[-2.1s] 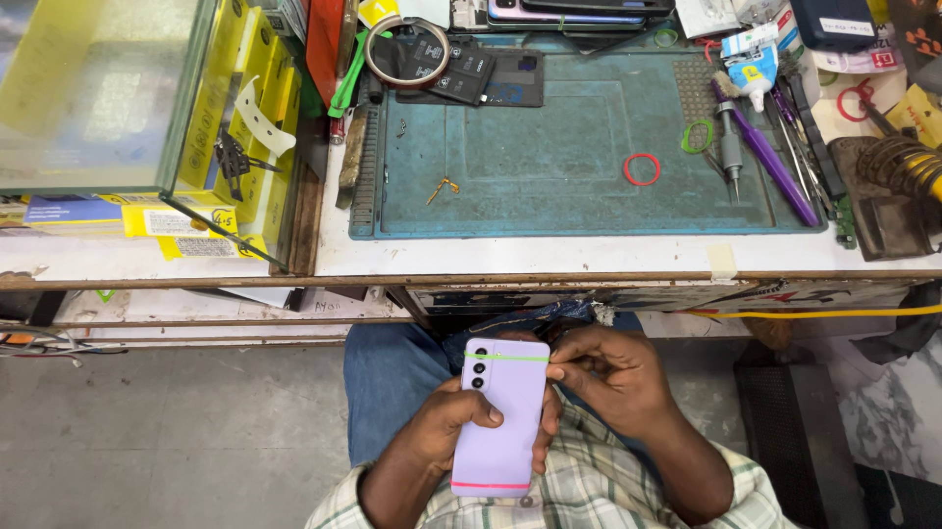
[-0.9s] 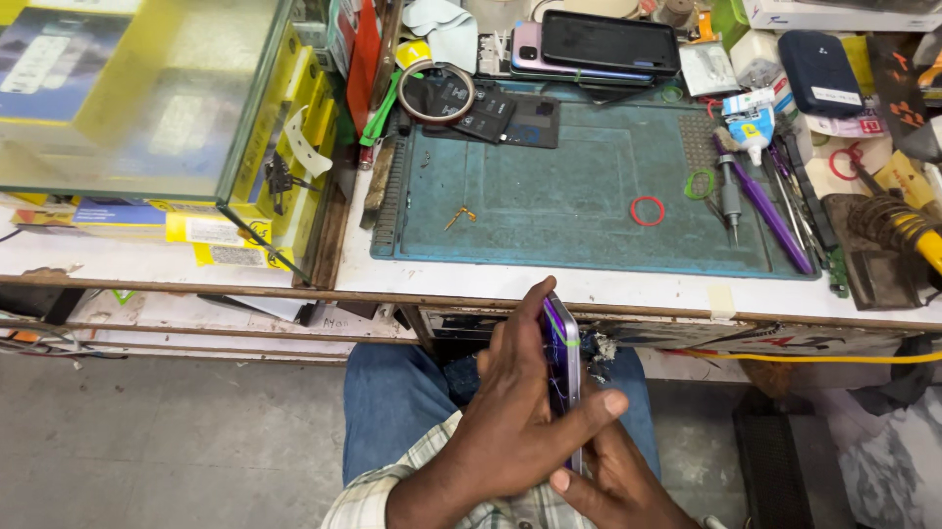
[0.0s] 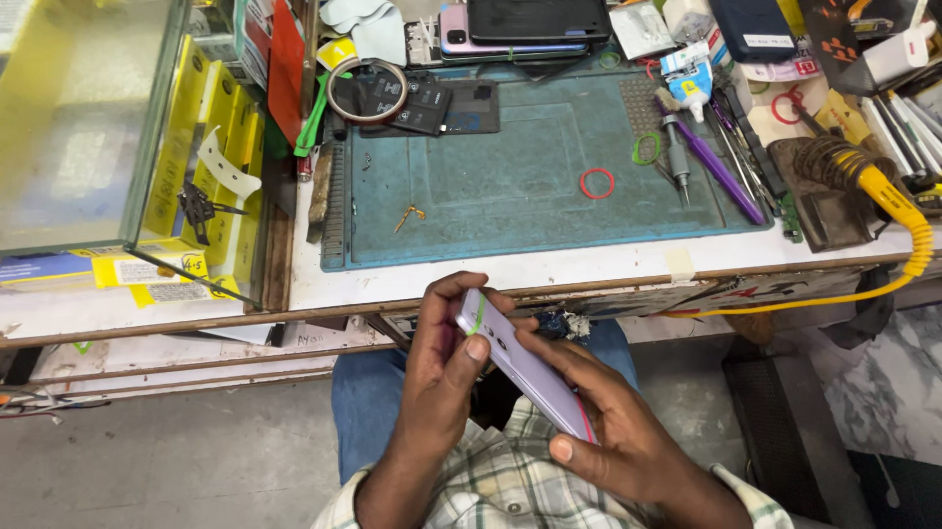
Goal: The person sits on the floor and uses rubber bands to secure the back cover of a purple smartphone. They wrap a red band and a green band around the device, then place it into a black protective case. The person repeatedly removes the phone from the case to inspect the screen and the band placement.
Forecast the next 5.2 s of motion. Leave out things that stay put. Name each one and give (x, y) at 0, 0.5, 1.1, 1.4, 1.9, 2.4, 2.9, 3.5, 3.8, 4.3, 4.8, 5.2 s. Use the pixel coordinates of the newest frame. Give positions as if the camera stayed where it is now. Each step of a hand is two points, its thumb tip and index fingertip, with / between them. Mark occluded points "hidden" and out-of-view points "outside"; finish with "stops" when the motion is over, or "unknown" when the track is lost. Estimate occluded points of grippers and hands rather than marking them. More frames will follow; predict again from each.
purple smartphone: (527, 367) (528, 359) (524, 349) (512, 347) (527, 360) (531, 361) (520, 366) (511, 359) (496, 359) (535, 377) (532, 384) (527, 382)
left hand: (481, 340)/(478, 278) (494, 362)/(459, 260) (548, 397)/(515, 295) (497, 356)/(492, 293) (511, 367)/(519, 299) (496, 346)/(519, 303) (519, 347)/(519, 313) (502, 347)/(498, 303) (512, 382)/(493, 300) (477, 424)/(437, 305) (520, 387)/(484, 359) (512, 385)/(475, 361)
right hand: (555, 449)/(526, 338) (556, 437)/(539, 323) (541, 431)/(534, 326) (527, 407)/(523, 339) (538, 401)/(540, 360) (541, 399)/(542, 356) (527, 408)/(527, 364) (532, 443)/(553, 391) (604, 360)/(540, 352) (588, 403)/(584, 372) (577, 397)/(574, 374) (572, 397)/(568, 369)

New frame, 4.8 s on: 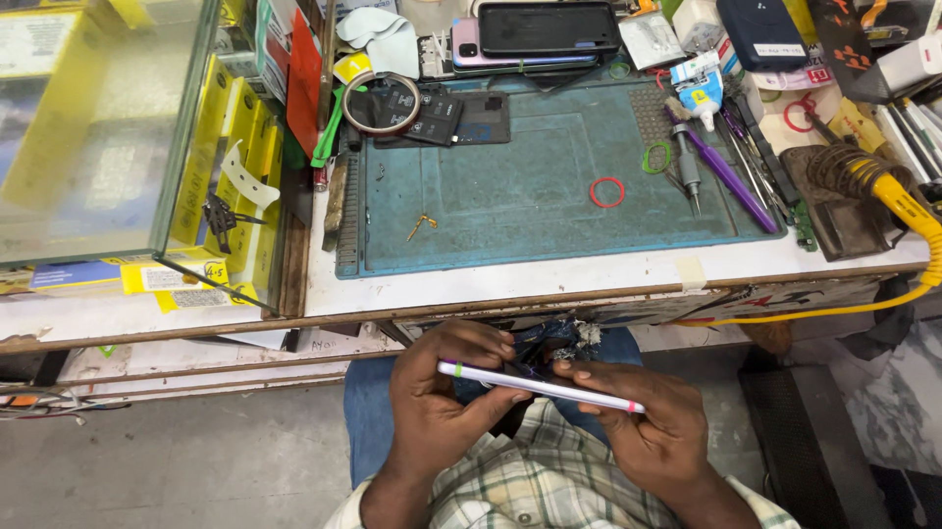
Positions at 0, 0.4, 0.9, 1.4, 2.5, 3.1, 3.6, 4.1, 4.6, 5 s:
purple smartphone: (540, 388) (535, 386) (537, 390) (530, 394) (541, 378) (492, 388) (453, 398) (506, 372) (510, 401) (508, 402)
red rubber band: (606, 193) (606, 193) (606, 193) (606, 193) (606, 193) (606, 193) (606, 193) (586, 191) (558, 347) (578, 345)
left hand: (528, 391)/(493, 362) (520, 389)/(484, 365) (522, 393)/(484, 368) (512, 397)/(479, 369) (529, 384)/(493, 350) (529, 439)/(497, 293) (477, 413)/(462, 295) (531, 394)/(533, 371) (518, 421)/(563, 405) (530, 419)/(556, 403)
right hand: (585, 401)/(583, 378) (580, 401)/(576, 374) (585, 398)/(578, 374) (578, 402)/(572, 382) (585, 401)/(577, 367) (560, 370)/(529, 351) (541, 400)/(543, 367) (596, 200)/(606, 197) (570, 334)/(565, 332) (621, 330)/(578, 299)

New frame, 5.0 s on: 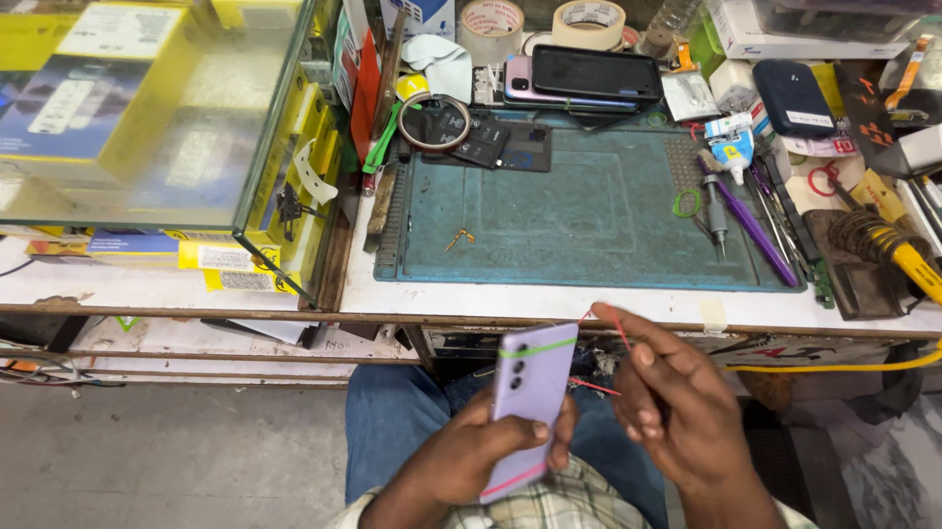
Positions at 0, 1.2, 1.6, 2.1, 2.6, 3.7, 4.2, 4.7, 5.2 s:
purple smartphone: (528, 410) (495, 382) (464, 361) (485, 369) (563, 444) (496, 399) (489, 418) (531, 461) (526, 415)
red rubber band: (606, 360) (616, 382) (571, 365) (558, 401) (592, 389) (529, 408) (555, 395) (544, 434) (519, 437)
left hand: (550, 427)/(574, 417) (508, 413)/(539, 371) (484, 382)/(507, 338) (498, 386)/(520, 355) (536, 486)/(573, 418) (493, 437)/(517, 400) (492, 459)/(533, 404) (508, 497)/(531, 420) (517, 446)/(503, 372)
right hand: (644, 353)/(602, 320) (886, 416)/(753, 417) (834, 426)/(775, 401) outside/(661, 516) (775, 370)/(611, 315) (572, 440)/(589, 437) (768, 365)/(679, 395) (681, 415)/(555, 383) (534, 521)/(536, 506)

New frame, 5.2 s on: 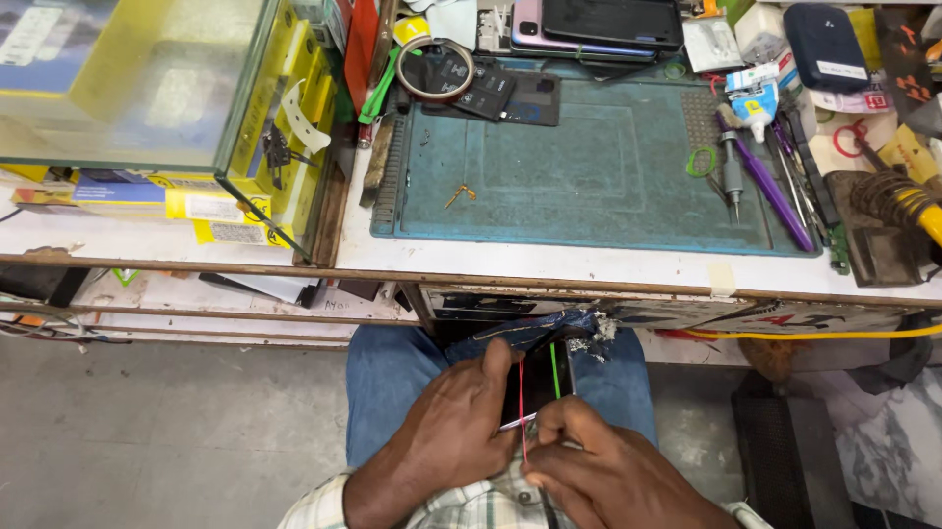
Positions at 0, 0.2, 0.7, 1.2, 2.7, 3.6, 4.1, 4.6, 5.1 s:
purple smartphone: (530, 385) (528, 382) (502, 402) (513, 414) (608, 452) (519, 388) (505, 386) (483, 376) (496, 405)
red rubber band: (523, 408) (521, 397) (511, 385) (516, 388) (567, 473) hidden hidden (487, 403) (494, 436)
left hand: (520, 416)/(507, 341) (525, 418)/(505, 354) (507, 426)/(545, 384) (509, 426)/(562, 411) (498, 351)/(594, 329) (531, 401)/(558, 382) (520, 394)/(546, 378) (487, 374)/(533, 343) (483, 405)/(553, 410)
right hand: (534, 490)/(537, 476) (539, 464)/(533, 444) (551, 390)/(556, 377) (562, 392)/(567, 377) (663, 442)/(647, 421) (807, 152)/(818, 138) (831, 124)/(851, 116) (650, 294)/(656, 280) (613, 315)/(609, 326)

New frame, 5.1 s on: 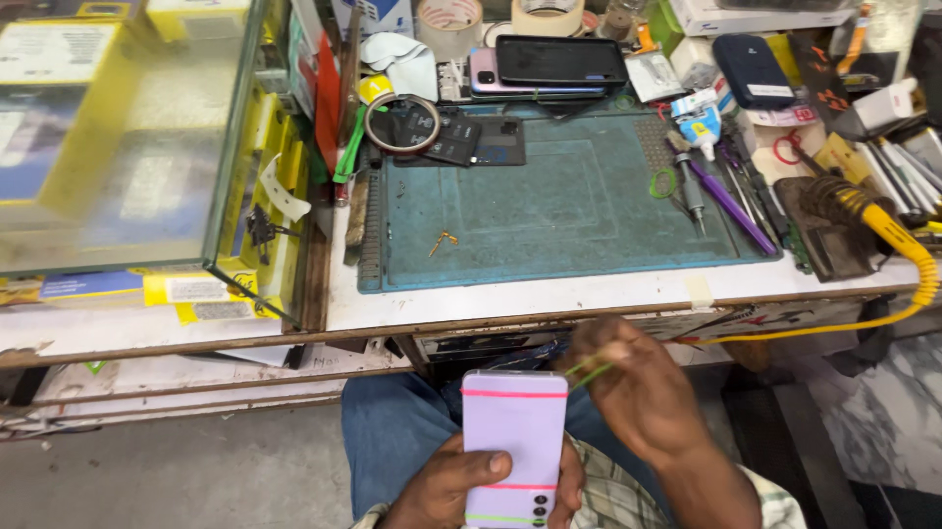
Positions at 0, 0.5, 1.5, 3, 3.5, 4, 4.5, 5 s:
purple smartphone: (512, 453) (539, 401) (552, 451) (512, 449) (568, 456) (549, 407) (552, 445) (557, 458)
red rubber band: (515, 486) hidden hidden hidden hidden hidden (555, 475) (552, 491)
green rubber band: (589, 373) (536, 431) (578, 461) (597, 443) (592, 428) (549, 423) (553, 419) (565, 434)
left hand: (502, 456)/(568, 449) (546, 427)/(533, 392) (530, 477)/(525, 414) (523, 479)/(544, 428) (566, 492)/(574, 406) (549, 437)/(537, 375) (569, 449)/(590, 439) (527, 417)/(598, 443)
right hand: (609, 344)/(607, 356) (555, 528)/(529, 456) outside/(560, 426) (744, 466)/(719, 454) (741, 360)/(598, 335) (570, 483)/(573, 459) (585, 418)/(598, 394) (607, 410)/(586, 380)

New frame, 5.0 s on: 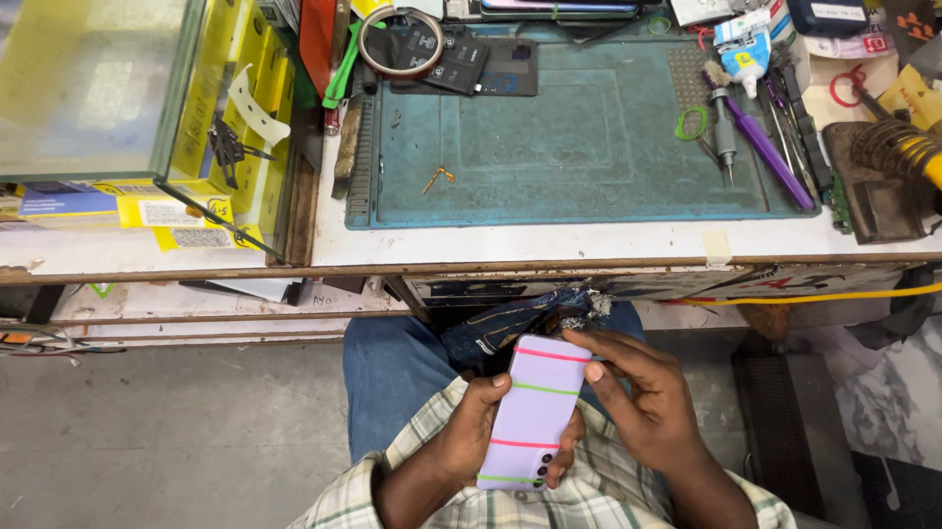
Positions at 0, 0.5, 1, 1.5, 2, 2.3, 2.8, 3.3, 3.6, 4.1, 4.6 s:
purple smartphone: (534, 413) (536, 405) (570, 394) (566, 382) (554, 385) (548, 388) (551, 373) (530, 376) (532, 376) (527, 374) (526, 382)
red rubber band: (525, 444) (526, 437) (538, 400) (531, 380) (521, 385) (515, 390) (523, 374) (511, 375) (522, 373) (519, 363) (506, 368)
green rubber band: (545, 389) (547, 383) (599, 375) (600, 376) (584, 377) (578, 379) (584, 371) (566, 391) (565, 399) (539, 404) (546, 413)
left hand: (505, 370)/(579, 401) (509, 365)/(579, 399) (468, 326)/(578, 365) (540, 394)/(555, 365) (548, 418)/(538, 362) (544, 406)/(532, 377) (543, 400)/(537, 348) (510, 340)/(533, 336) (465, 328)/(511, 299) (490, 334)/(507, 310) (445, 338)/(505, 290)
right hand: (591, 368)/(572, 336) (589, 362)/(577, 330) (625, 382)/(638, 355) (621, 394)/(636, 367) (610, 388)/(615, 375) (605, 391)/(609, 377) (608, 377)/(612, 348) (546, 424)/(548, 326) (543, 437)/(536, 350) (568, 399)/(510, 388) (580, 360)/(486, 406)

